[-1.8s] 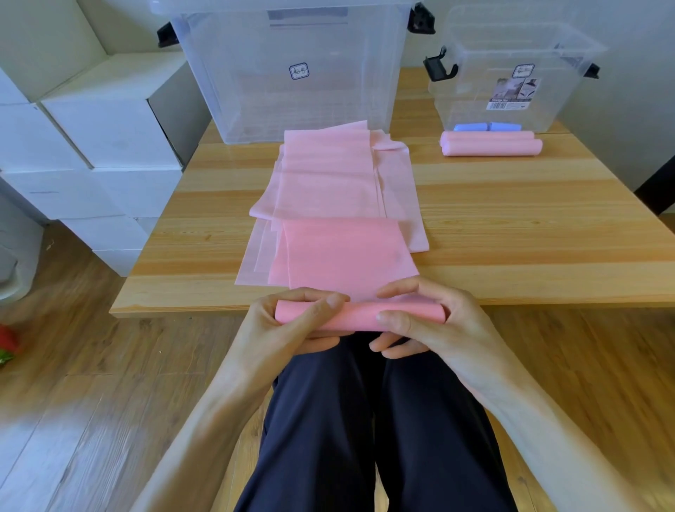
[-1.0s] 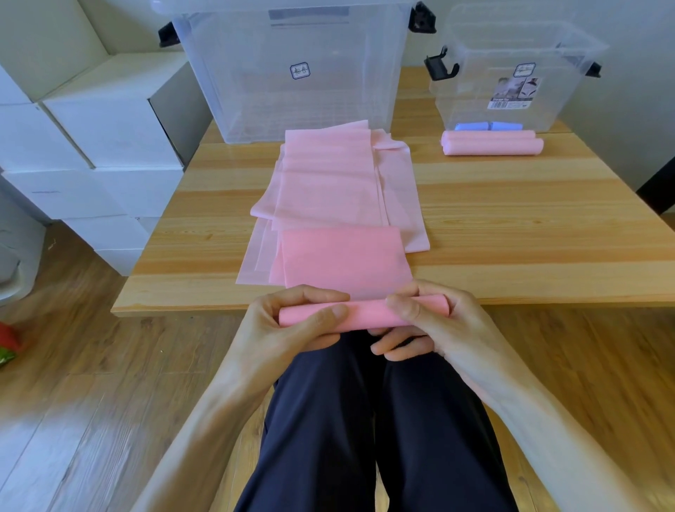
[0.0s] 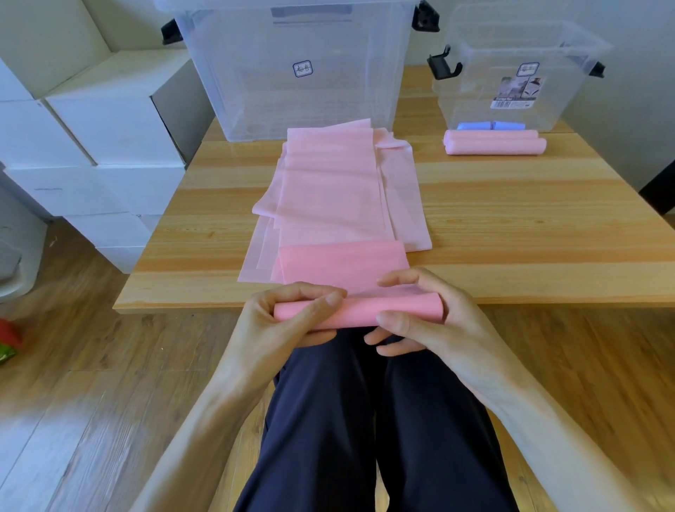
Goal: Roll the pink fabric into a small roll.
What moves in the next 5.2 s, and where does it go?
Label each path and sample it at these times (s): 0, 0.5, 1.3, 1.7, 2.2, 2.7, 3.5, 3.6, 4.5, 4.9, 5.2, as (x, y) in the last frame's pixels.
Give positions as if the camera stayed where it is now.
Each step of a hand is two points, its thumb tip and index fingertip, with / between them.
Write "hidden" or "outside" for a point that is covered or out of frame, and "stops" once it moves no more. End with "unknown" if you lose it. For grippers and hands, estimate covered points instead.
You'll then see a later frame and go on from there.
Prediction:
left hand: (337, 298)/(345, 294) (353, 311)/(347, 295) (335, 305)/(346, 293) (334, 303)/(344, 297) (337, 312)/(344, 301) (333, 298)/(341, 300) (345, 307)/(346, 291) (344, 309)/(346, 291) (337, 307)/(351, 299) (346, 317)/(347, 301) (342, 305)/(341, 292)
right hand: (380, 313)/(376, 289) (386, 294)/(380, 292) (378, 317)/(367, 292) (377, 317)/(367, 294) (380, 310)/(369, 302) (376, 322)/(368, 303) (386, 308)/(374, 291) (383, 318)/(375, 290) (389, 310)/(375, 297) stops

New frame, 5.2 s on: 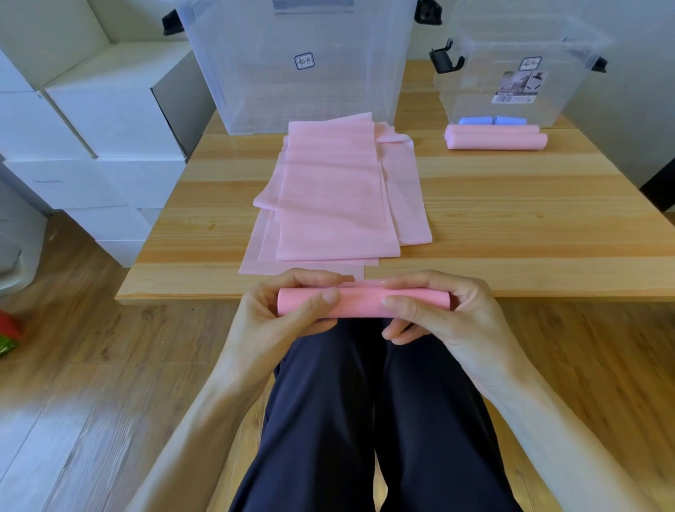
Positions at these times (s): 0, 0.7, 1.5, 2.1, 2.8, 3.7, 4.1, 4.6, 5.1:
deep pink fabric roll: (364, 302) (442, 228) (506, 156) (502, 152) stops
left hand: (343, 296)/(342, 283) (400, 239)/(403, 215) (469, 150)/(465, 143) (465, 158)/(464, 142) (463, 142)/(454, 130) (457, 154)/(457, 141) (461, 160)/(459, 134) (461, 151)/(458, 141) (464, 154)/(457, 134)
right hand: (391, 303)/(381, 286) (475, 225)/(467, 217) (538, 154)/(542, 147) (531, 148)/(547, 143) (529, 142)/(549, 135) (528, 157)/(541, 138) (523, 158)/(548, 130) (533, 147)/(556, 131) (530, 150)/(556, 130)

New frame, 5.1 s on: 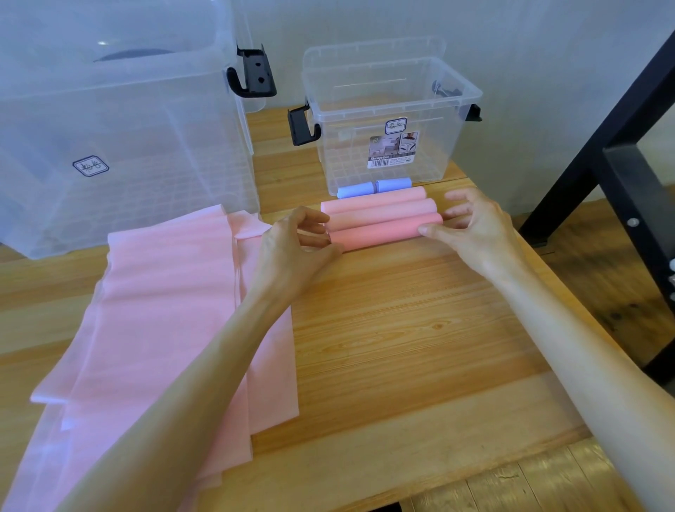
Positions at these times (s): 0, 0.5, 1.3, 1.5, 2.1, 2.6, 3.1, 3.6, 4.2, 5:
deep pink fabric roll: (385, 232) (386, 234) (384, 230) (384, 229) (386, 235) (387, 239) (388, 245) (394, 254) (386, 239) (394, 273)
left hand: (341, 244)/(328, 220) (344, 252)/(324, 219) (334, 232)/(328, 224) (334, 232)/(328, 225) (342, 240)/(329, 222) (342, 240)/(328, 224) (327, 257)/(319, 242) (337, 262)/(339, 244) (335, 254)/(342, 233) (390, 272)/(387, 260)
right hand: (417, 225)/(443, 193) (417, 235)/(444, 195) (420, 219)/(439, 208) (421, 218)/(436, 207) (422, 219)/(440, 204) (427, 222)/(441, 206) (435, 243)/(442, 229) (442, 249)/(443, 227) (421, 242)/(422, 226) (408, 288)/(409, 299)

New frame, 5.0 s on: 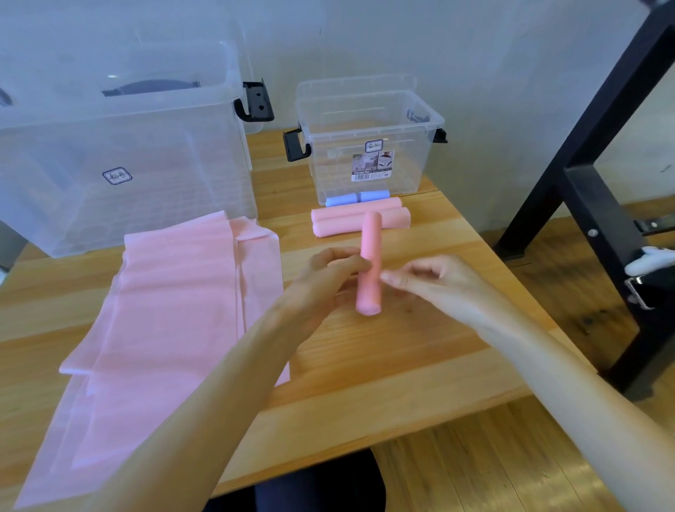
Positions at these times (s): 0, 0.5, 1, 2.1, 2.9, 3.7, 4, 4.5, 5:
deep pink fabric roll: (370, 264) (372, 257) (364, 236) (365, 233) (360, 236) stops
pink fabric strip: (172, 311) (172, 311) (172, 311) (172, 311) (172, 311) (172, 311) (169, 328) (163, 352) (193, 341)
left hand: (368, 264)/(366, 255) (349, 249)/(356, 248) (335, 248)/(322, 232) (334, 248)/(317, 214) (267, 275)/(258, 254) (90, 424)/(82, 408) (94, 443)/(88, 448) outside/(95, 481) (107, 392)/(105, 394)
right hand: (380, 273)/(383, 285) (406, 256)/(398, 243) (399, 244)/(404, 223) (398, 239)/(408, 210) (361, 263)/(362, 251) (193, 448)/(243, 398) (209, 415)/(209, 420) (218, 440)/(220, 443) (223, 362)/(223, 365)

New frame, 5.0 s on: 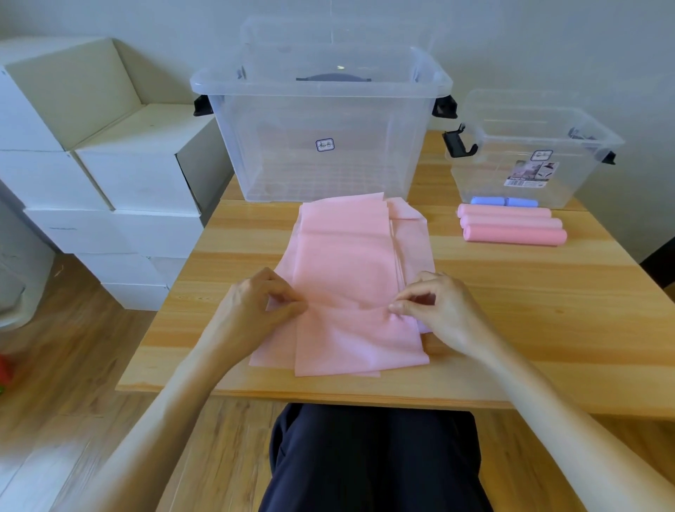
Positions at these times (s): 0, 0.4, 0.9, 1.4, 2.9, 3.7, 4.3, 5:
pink fabric strip: (346, 290) (351, 289) (354, 317) (355, 315) (352, 289) (359, 275) (359, 268) (357, 278)
left hand: (304, 306)/(303, 306) (318, 274)/(320, 281) (328, 377)/(331, 377) (304, 219)/(306, 226) (310, 215)/(316, 194) (338, 348)/(346, 337) (350, 333)/(351, 333) (338, 357)/(340, 346)
right hand: (389, 308)/(390, 310) (414, 267)/(411, 276) (405, 376)/(413, 385) (396, 220)/(390, 228) (408, 216)/(408, 207) (427, 335)/(425, 331) (429, 312)/(426, 319) (418, 341)/(416, 346)

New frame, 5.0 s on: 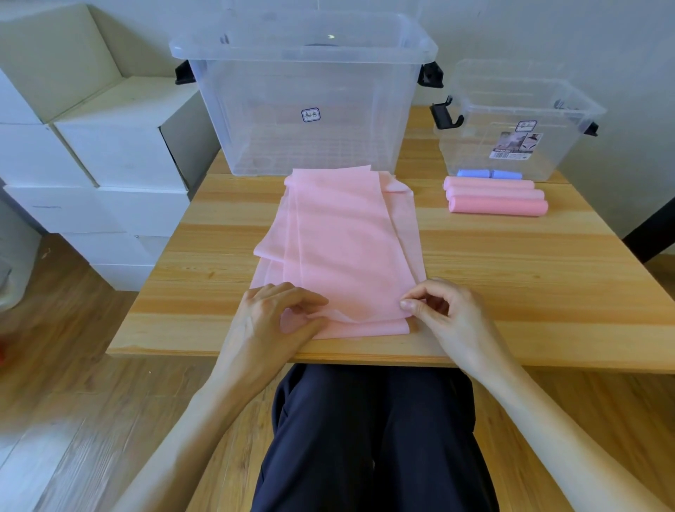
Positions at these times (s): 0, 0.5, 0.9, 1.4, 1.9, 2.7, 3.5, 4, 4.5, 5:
left hand: (324, 320)/(326, 310) (320, 311)/(312, 324) (313, 315)/(306, 327) (307, 321)/(323, 314) (331, 326)/(334, 328) (330, 318)/(322, 327) (307, 322)/(326, 322) (324, 323)/(327, 323) (318, 327)/(320, 334) (315, 325)/(319, 326)
right hand: (402, 304)/(400, 308) (399, 310)/(404, 316) (395, 318)/(406, 325) (399, 317)/(403, 318) (389, 323)/(388, 324) (382, 316)/(398, 325) (414, 314)/(402, 321) (403, 315)/(399, 319) (402, 320)/(407, 329) (397, 321)/(409, 325)

